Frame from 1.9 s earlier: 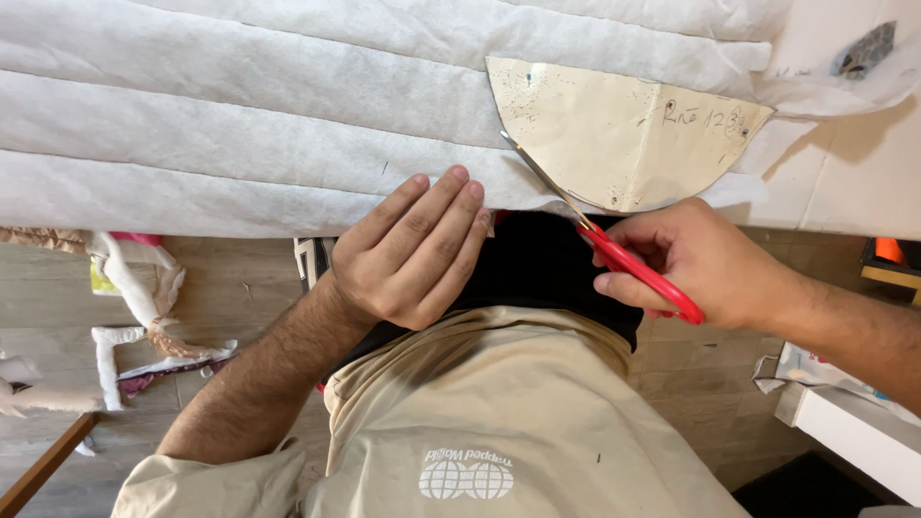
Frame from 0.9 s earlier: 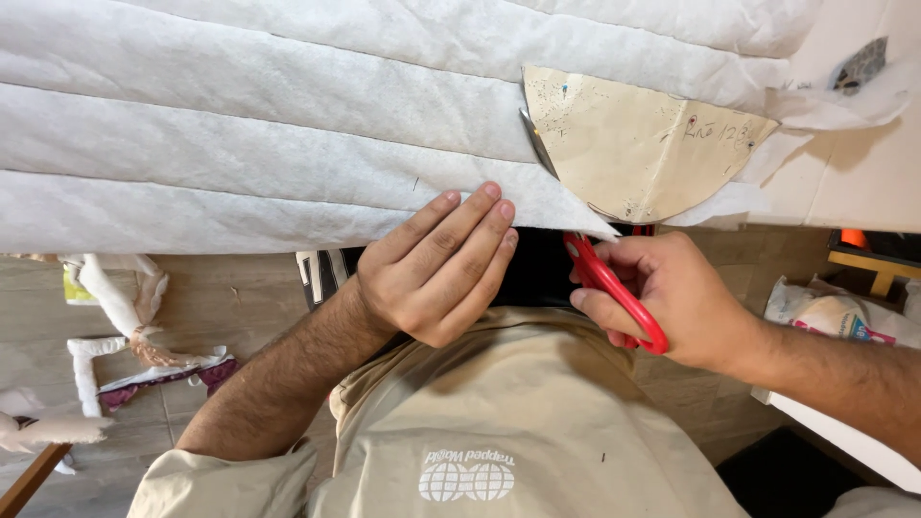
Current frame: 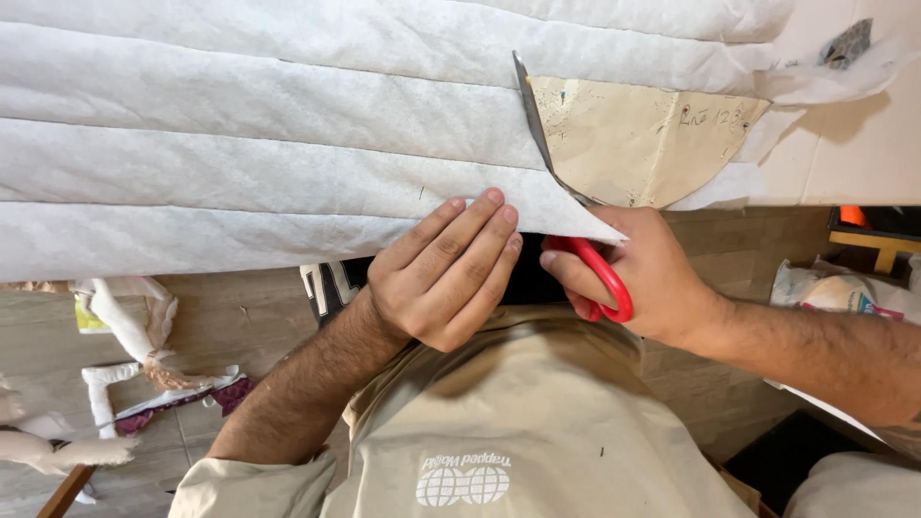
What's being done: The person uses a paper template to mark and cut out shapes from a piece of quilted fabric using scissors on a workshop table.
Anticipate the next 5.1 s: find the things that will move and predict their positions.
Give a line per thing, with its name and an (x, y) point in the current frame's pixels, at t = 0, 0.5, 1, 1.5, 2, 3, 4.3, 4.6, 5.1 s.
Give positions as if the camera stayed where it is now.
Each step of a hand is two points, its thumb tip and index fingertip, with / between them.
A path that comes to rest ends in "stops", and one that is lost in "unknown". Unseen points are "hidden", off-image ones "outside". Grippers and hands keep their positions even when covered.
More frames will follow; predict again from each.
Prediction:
red-handled scissors: (570, 216) (558, 194) (581, 278) (779, 266) (796, 225) (803, 158) (783, 151) (785, 153) (750, 143)
large white quilted fabric sheet: (302, 127) (292, 129) (289, 121) (342, 141) stops
left hand: (496, 271)/(518, 246) (497, 267)/(516, 249) (513, 244)/(516, 235) (759, 246)/(763, 216) (793, 195)/(788, 179) (784, 202)/(782, 186) (779, 205)/(781, 187) (783, 202)/(782, 187) (783, 203)/(786, 179)
right hand: (548, 257)/(583, 288) (554, 254)/(574, 264) (578, 327)/(576, 316) (785, 299)/(776, 293) (807, 273)/(774, 239) (835, 199)/(792, 165) (819, 180)/(778, 160) (825, 184)/(794, 168) (798, 195)/(748, 153)

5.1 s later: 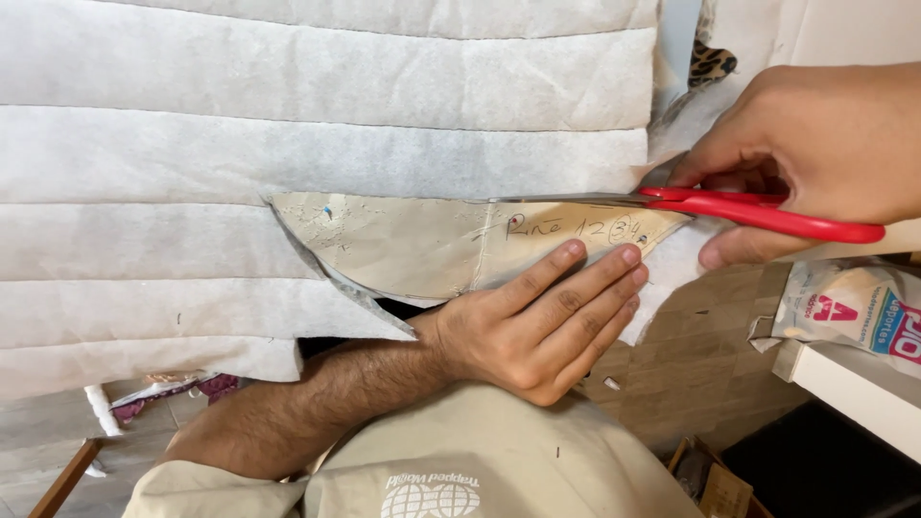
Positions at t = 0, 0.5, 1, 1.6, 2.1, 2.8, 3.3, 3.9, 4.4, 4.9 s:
red-handled scissors: (662, 199) (655, 197) (638, 196) (582, 181) (546, 176) (493, 174) (447, 172) (672, 183) (747, 381) (635, 419)
half-moon paper template: (460, 243) (466, 243) (464, 242) (455, 242) (459, 237) (464, 229) (466, 228) (487, 219) (538, 238) (541, 397)
large white quilted fabric sheet: (273, 144) (273, 144) (273, 144) (273, 144) (273, 144) (273, 144) (273, 144) (273, 144) (187, 80) hidden
half-moon quilted piece with leopard-print side: hidden hidden hidden hidden hidden hidden hidden (489, 232) (571, 265) (602, 367)
left hand: (616, 339)/(641, 293) (607, 333)/(638, 292) (606, 343)/(639, 295) (594, 353)/(638, 296) (613, 339)/(639, 298) (622, 323)/(646, 281) (628, 319)/(647, 270) (643, 333)/(667, 287) (468, 211)/(542, 134) (532, 406)/(533, 350)
right hand: (708, 272)/(663, 208) (688, 246)/(645, 190) (652, 252)/(618, 200) (618, 237)/(659, 189) (581, 238)/(588, 185) (531, 226)/(532, 191) (493, 230)/(499, 188) (707, 277)/(678, 200) (711, 424)/(677, 368) (601, 462)/(583, 418)

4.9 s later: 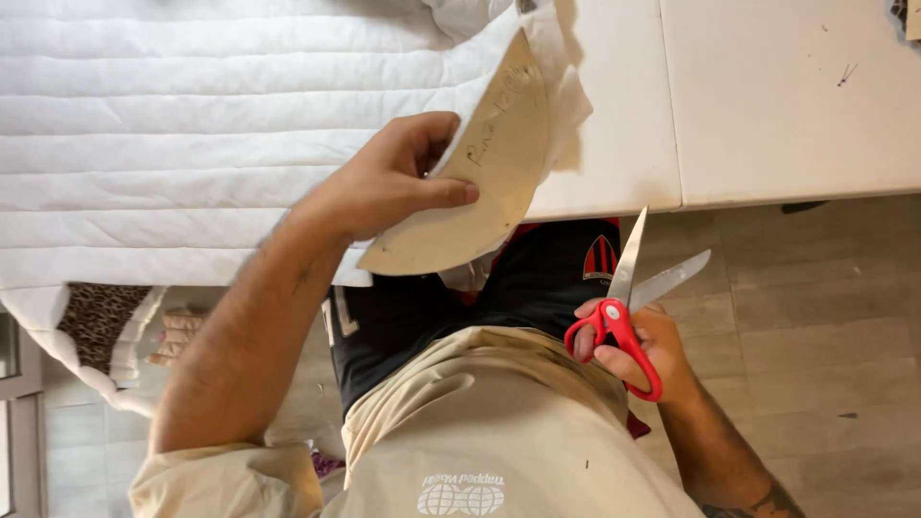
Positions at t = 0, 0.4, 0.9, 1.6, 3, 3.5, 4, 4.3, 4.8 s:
red-handled scissors: (614, 312) (517, 241) (483, 259) (469, 277) (486, 262) (497, 263) (487, 284) stops
half-moon paper template: (475, 173) (409, 196) (308, 192) (320, 191) (342, 196) (400, 225) (401, 226) (398, 226) (391, 224)
half-moon quilted piece with leopard-print side: (504, 158) (414, 163) (297, 159) (314, 163) (343, 172) (396, 199) (401, 201) (398, 200) (391, 200)
left hand: (478, 193)/(476, 165) (426, 225)/(390, 179) (356, 223)/(278, 178) (388, 228)/(301, 192) (397, 247)/(332, 202) (414, 232)/(366, 188) (418, 237)/(371, 195) stops
right hand: (592, 349)/(577, 323) (471, 306)/(470, 244) (459, 300)/(457, 283) (450, 310)/(456, 290) (470, 286)/(474, 274) (475, 305)/(502, 298) (464, 322)/(485, 313) (465, 315)/(481, 302) (475, 318)/(479, 294)

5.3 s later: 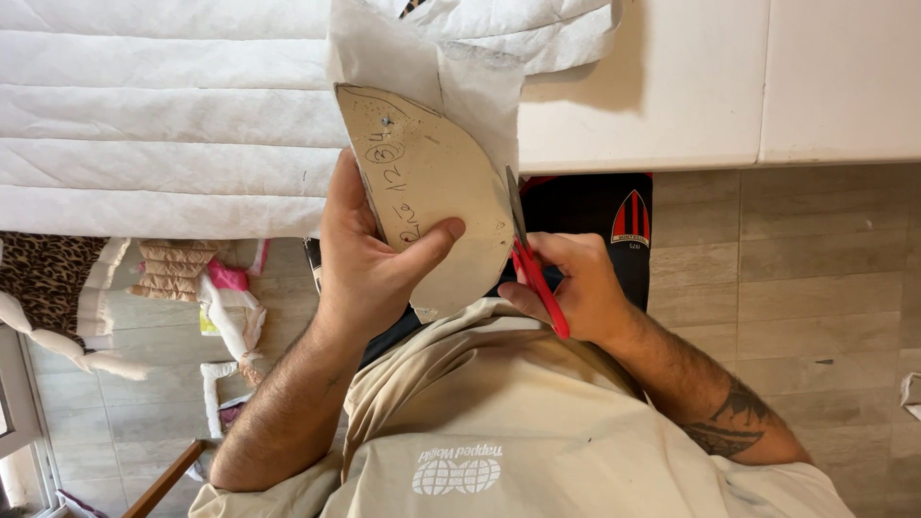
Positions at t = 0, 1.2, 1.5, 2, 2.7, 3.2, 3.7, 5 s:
red-handled scissors: (522, 253) (535, 247) (537, 236) (541, 239) (540, 237) (534, 232) (605, 206) (797, 6)
half-moon paper template: (432, 194) (458, 220) (464, 220) (470, 244) (464, 262) (465, 268) (439, 252) (549, 192)
half-moon quilted piece with leopard-print side: (435, 165) (468, 195) (472, 197) (477, 223) (464, 255) (462, 258) (438, 246) (556, 180)
left hand: (456, 220)/(407, 157) (465, 251)/(449, 179) (466, 255)/(451, 193) (464, 274)/(467, 206) (450, 288)/(464, 215) (439, 297)/(471, 225) (430, 282)/(443, 217) (537, 198)/(550, 190)
right hand: (500, 288)/(528, 279) (516, 284)/(528, 269) (517, 270)/(526, 255) (526, 270)/(537, 251) (536, 269)/(538, 245) (533, 271)/(532, 236) (582, 240)/(585, 209) (580, 177)/(591, 167)

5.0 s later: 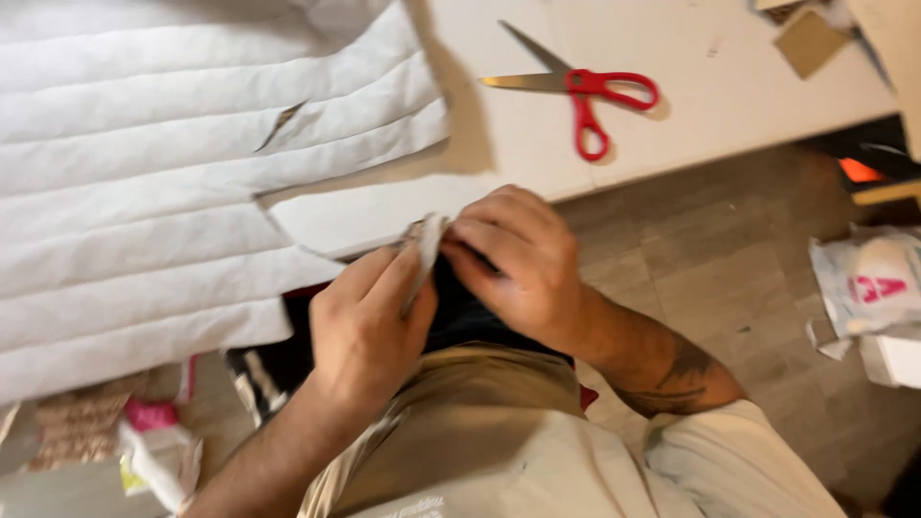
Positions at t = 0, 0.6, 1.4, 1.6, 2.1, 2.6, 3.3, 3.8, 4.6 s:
half-moon paper template: (426, 256) (340, 292) (348, 239) (347, 228) (382, 228) (379, 229) (404, 223) (526, 198) (356, 215)
half-moon quilted piece with leopard-print side: (429, 245) (329, 280) (348, 239) (339, 222) (345, 240) (349, 223) (379, 218) (454, 203) (349, 218)
left hand: (417, 263)/(426, 254) (345, 296)/(325, 331) (310, 248)/(283, 224) (343, 259)/(321, 242) (391, 261)/(377, 257) (389, 249)/(380, 239) (397, 276)/(367, 276) (425, 293)/(444, 288) (377, 244)/(380, 213)
right hand: (440, 240)/(446, 231) (761, 15)/(750, 24) (445, 258)/(447, 238) (451, 208)/(464, 175) (403, 264)/(413, 275) (398, 249)/(418, 263) (413, 251)/(423, 254) (435, 237)/(446, 248) (445, 226)/(446, 234)

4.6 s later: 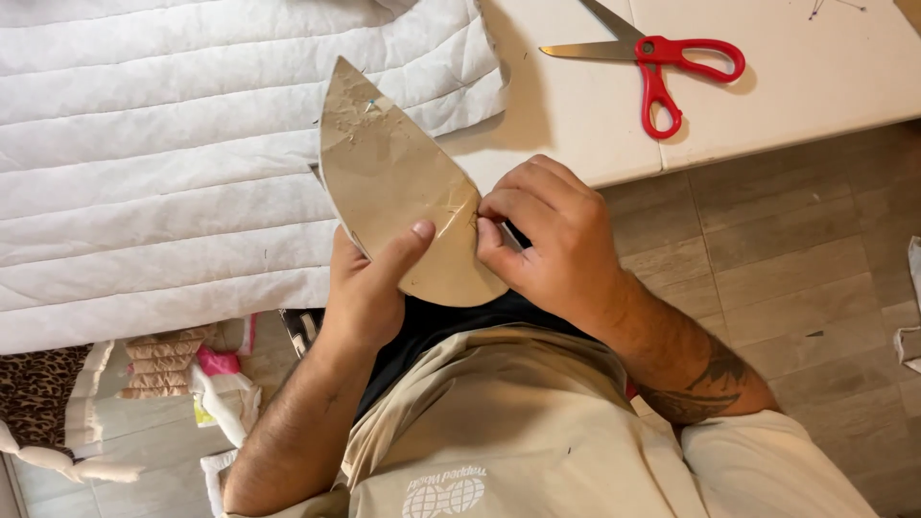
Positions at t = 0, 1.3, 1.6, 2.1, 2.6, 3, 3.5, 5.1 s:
half-moon paper template: (403, 194) (456, 233) (473, 261) (466, 286) (428, 290) (463, 274) (619, 21) (571, 51)
half-moon quilted piece with leopard-print side: (396, 197) (447, 232) (454, 240) (460, 253) (434, 253) (431, 225) (371, 235) hidden
left hand: (422, 224)/(426, 193) (443, 255)/(443, 233) (467, 276)/(453, 261) (484, 271)/(462, 244) (444, 268)/(438, 257) (476, 257)/(452, 212) (344, 207)/(330, 218) unknown
right hand: (492, 209)/(492, 217) (649, 94)/(651, 86) (476, 257)/(485, 249) (500, 254)/(496, 239) (754, 49)/(747, 67) (674, 123)/(661, 120) outside outside

